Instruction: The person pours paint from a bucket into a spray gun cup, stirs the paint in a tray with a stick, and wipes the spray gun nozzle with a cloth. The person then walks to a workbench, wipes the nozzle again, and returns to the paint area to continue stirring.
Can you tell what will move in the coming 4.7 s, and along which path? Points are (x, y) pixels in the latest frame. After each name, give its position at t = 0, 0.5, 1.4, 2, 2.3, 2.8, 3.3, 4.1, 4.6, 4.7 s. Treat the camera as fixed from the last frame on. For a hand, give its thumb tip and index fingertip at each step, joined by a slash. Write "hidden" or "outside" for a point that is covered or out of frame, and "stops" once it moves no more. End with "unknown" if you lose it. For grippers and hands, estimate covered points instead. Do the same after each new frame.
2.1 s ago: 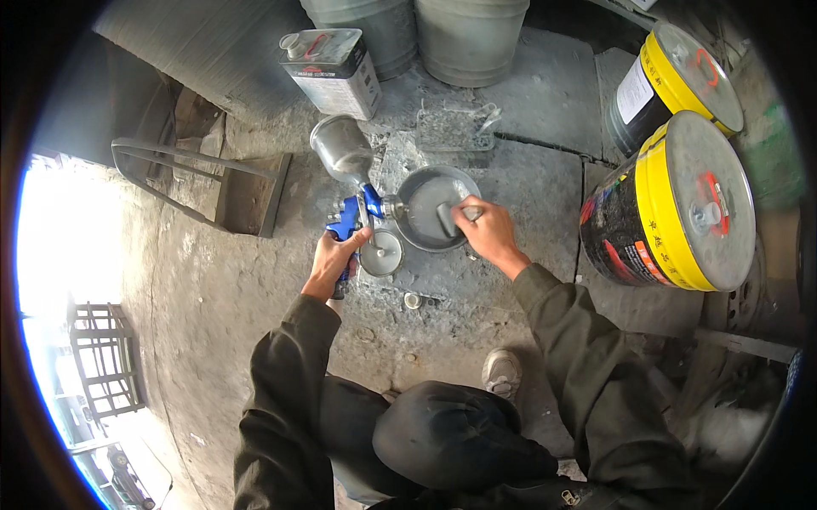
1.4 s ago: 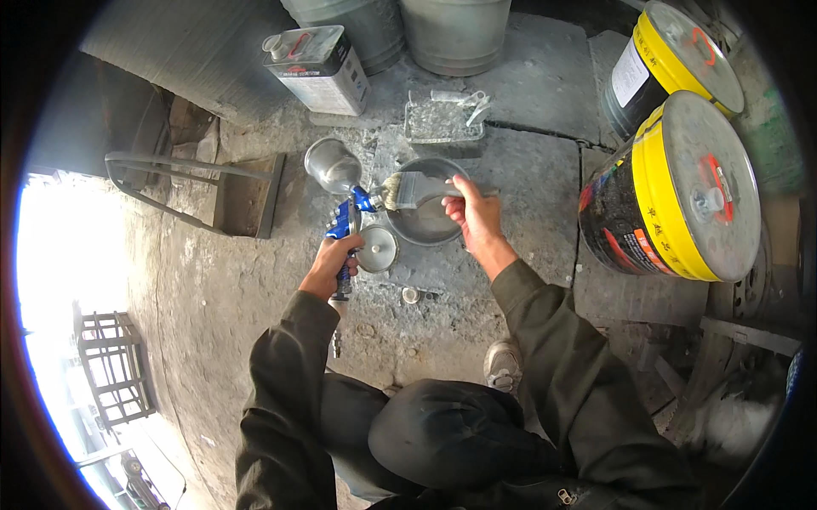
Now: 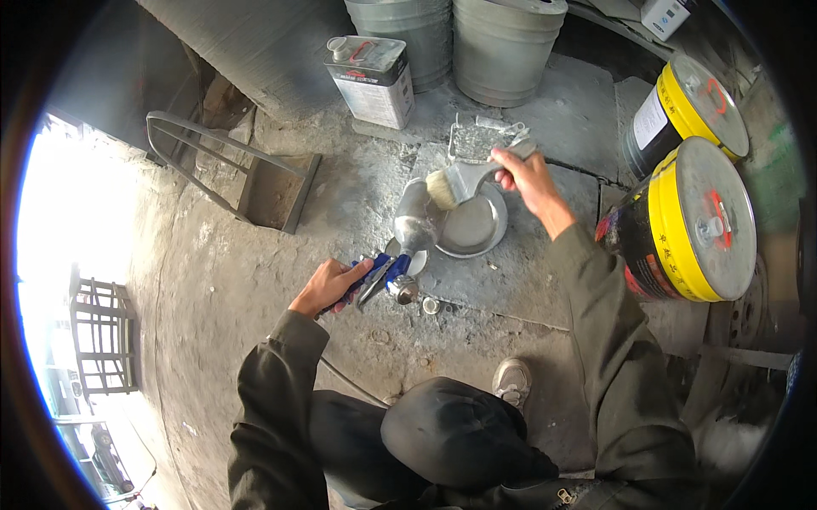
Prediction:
blue spray gun with grey cup: (402, 249) (393, 240) (378, 230) (383, 224) (392, 222) (368, 218) (349, 227) (352, 236) (345, 241) (344, 243)
grey paint brush: (472, 175) (489, 200) (468, 233) (479, 181) (470, 174) (499, 193) (481, 199) (462, 222) (487, 221) (489, 223)
left hand: (369, 262)/(349, 297) (360, 254)/(357, 294) (380, 275)/(375, 276) (365, 283)/(354, 265) (356, 280)/(353, 266) (336, 278)/(327, 262) (328, 277)/(319, 262) (331, 274)/(321, 270) (326, 280)/(316, 275) (325, 281)/(313, 278)
right hand: (490, 152)/(485, 163) (506, 182)/(502, 194) (469, 235)/(470, 229) (493, 159)/(492, 166) (483, 148)/(483, 163) (500, 178)/(510, 191) (489, 185)/(484, 195) (482, 222)/(473, 219) (495, 221)/(497, 211) (496, 224)/(498, 215)

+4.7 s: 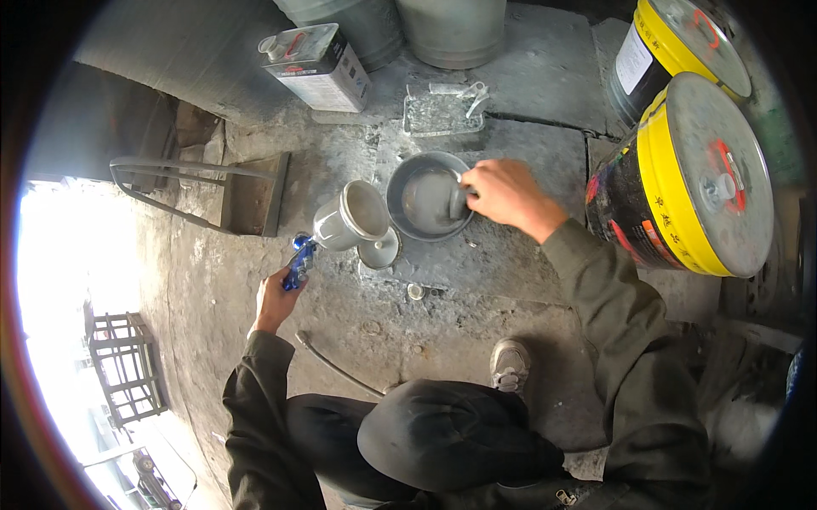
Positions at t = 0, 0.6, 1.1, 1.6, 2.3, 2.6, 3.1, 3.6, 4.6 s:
blue spray gun with grey cup: (319, 238) (326, 242) (322, 228) (318, 238) (351, 248) (332, 227) (327, 233) (308, 194) (341, 217)
grey paint brush: (461, 198) (414, 199) (393, 208) (390, 195) (390, 212) (396, 203) (409, 180) (454, 173) (415, 194)
left hand: (305, 281)/(294, 279) (311, 280)/(299, 281) (312, 266)/(300, 267) (305, 276)/(294, 278) (332, 281)/(319, 286) (319, 264)/(307, 264) (313, 271)/(299, 271) (283, 245)/(274, 231) (323, 258)/(308, 262)
right hand: (469, 198)/(471, 188) (440, 203)/(437, 196) (397, 215)/(409, 212) (420, 196)/(407, 192) (410, 213)/(422, 210) (399, 203)/(401, 208) (434, 179)/(421, 175) (475, 185)/(475, 177) (415, 191)/(410, 206)

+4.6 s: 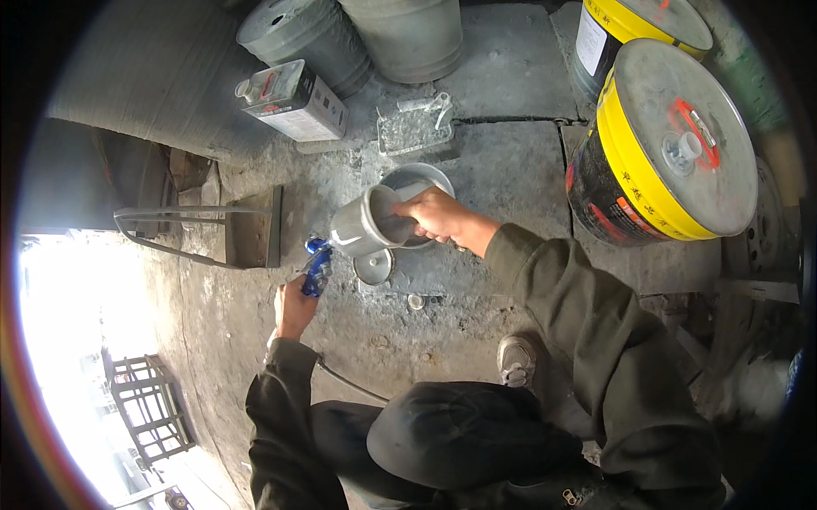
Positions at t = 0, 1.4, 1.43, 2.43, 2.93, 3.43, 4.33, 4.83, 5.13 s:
blue spray gun with grey cup: (334, 242) (295, 222) (291, 228) (366, 330) (379, 275) (437, 310) (427, 344) (447, 349) (463, 337)
grey paint brush: (397, 212) (429, 214) (430, 217) (441, 203) stops
black and yellow paint bucket: (661, 147) (661, 147) (661, 147) (661, 147) (661, 147) (659, 159) (537, 275) (553, 280) (577, 269)
left hand: (322, 282)/(309, 288) (277, 272)/(268, 267) (279, 281)/(269, 276) (370, 353)/(364, 344) (375, 321)/(367, 313) (423, 347)/(409, 349) (406, 376)/(391, 376) (425, 377)/(411, 376) (438, 369)/(427, 364)
right hand: (395, 208)/(394, 223) (440, 205)/(448, 207) (442, 205)/(448, 205) (453, 202)/(458, 186) (557, 146)/(560, 124) (681, 110)/(687, 136) (444, 317)/(449, 341) (463, 331)/(471, 346) (473, 332)/(481, 346)

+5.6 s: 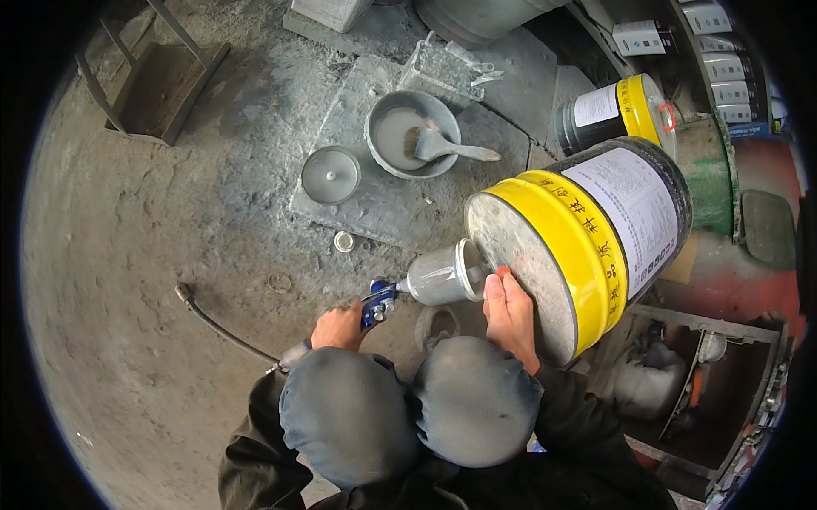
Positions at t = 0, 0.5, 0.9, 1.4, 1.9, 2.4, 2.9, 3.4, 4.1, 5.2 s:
blue spray gun with grey cup: (406, 287) (401, 289) (389, 284) (387, 271) (326, 127) (312, 123) (303, 132) (311, 125) (365, 131) (378, 124)
black and yellow paint bucket: (577, 242) (570, 242) (549, 247) (620, 216) (611, 196) (612, 197) (607, 196) (627, 204) stops
left hand: (380, 321)/(354, 315) (377, 321)/(350, 317) (362, 320)/(339, 315) (364, 294)/(354, 280) (337, 200)/(330, 206) (324, 195)/(317, 202) (317, 198)/(310, 208) (319, 198)/(321, 200) (343, 208)/(313, 180) (345, 200)/(319, 170)
right hand: (492, 278)/(488, 296) (493, 275)/(487, 291) (528, 256)/(518, 282) (670, 212)/(655, 211) (658, 182)/(649, 185) (658, 182)/(648, 185) (670, 188)/(665, 187) (484, 172)/(487, 126) (367, 176)/(375, 162) (409, 143)/(371, 162)

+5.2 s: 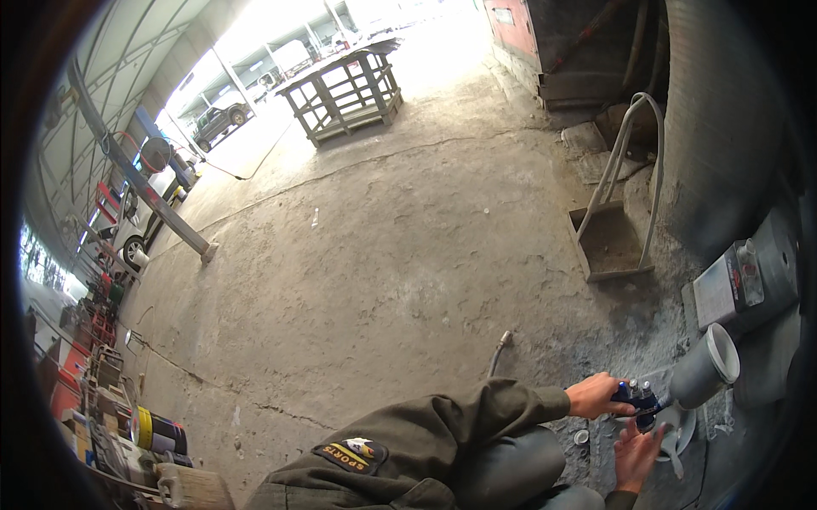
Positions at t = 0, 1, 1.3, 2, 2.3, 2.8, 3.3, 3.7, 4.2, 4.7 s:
blue spray gun with grey cup: (670, 397) (563, 407) (532, 402) (526, 405) (523, 403) (541, 404) (582, 428) (597, 446) (599, 447) (636, 420)
round grey cup lid: (623, 402) (623, 402) (621, 399) (604, 401) (603, 400) (682, 410) (668, 443) (653, 452) (653, 464) (676, 425)
left hand: (629, 412)/(633, 390) (534, 412)/(522, 398) (504, 409)/(493, 398) (495, 414)/(487, 404) (492, 412)/(486, 402) (515, 414)/(506, 406) (553, 430)/(546, 416) (567, 444)/(561, 429) (568, 442)/(568, 427) (599, 429)/(601, 413)
right hand: (663, 423)/(643, 414) (613, 405)/(623, 390) (619, 415)/(642, 391) (588, 423)/(628, 384) (586, 418)/(627, 382) (663, 431)/(701, 392) (655, 465)/(684, 411) (631, 473)/(665, 421) (626, 482)/(666, 435) (710, 436)/(743, 408)

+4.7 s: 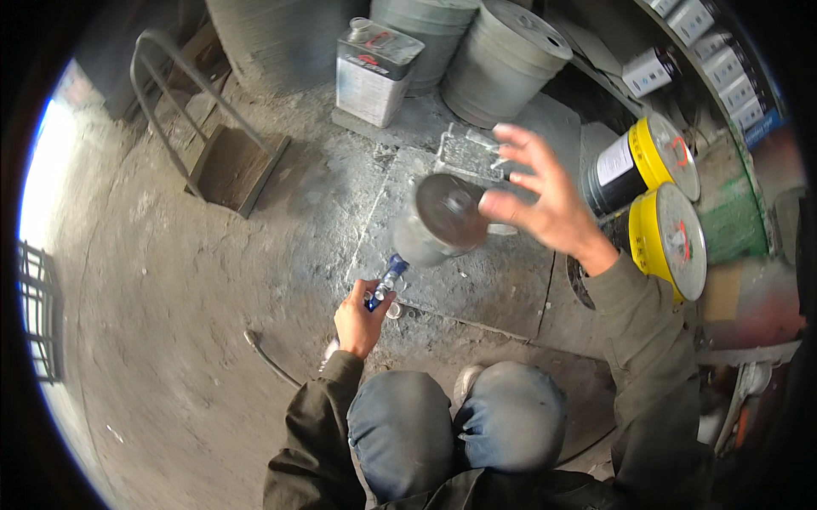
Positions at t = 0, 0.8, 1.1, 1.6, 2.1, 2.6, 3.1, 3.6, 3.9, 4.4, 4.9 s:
blue spray gun with grey cup: (408, 252) (270, 127) hidden hidden hidden hidden hidden hidden hidden hidden hidden
round grey cup lid: (452, 209) (233, 7) hidden hidden hidden hidden hidden hidden hidden hidden hidden
left hand: (390, 297)/(372, 287) (275, 228)/(283, 241) unknown
right hand: (487, 207)/(500, 139) (665, 240)/(657, 221) unknown

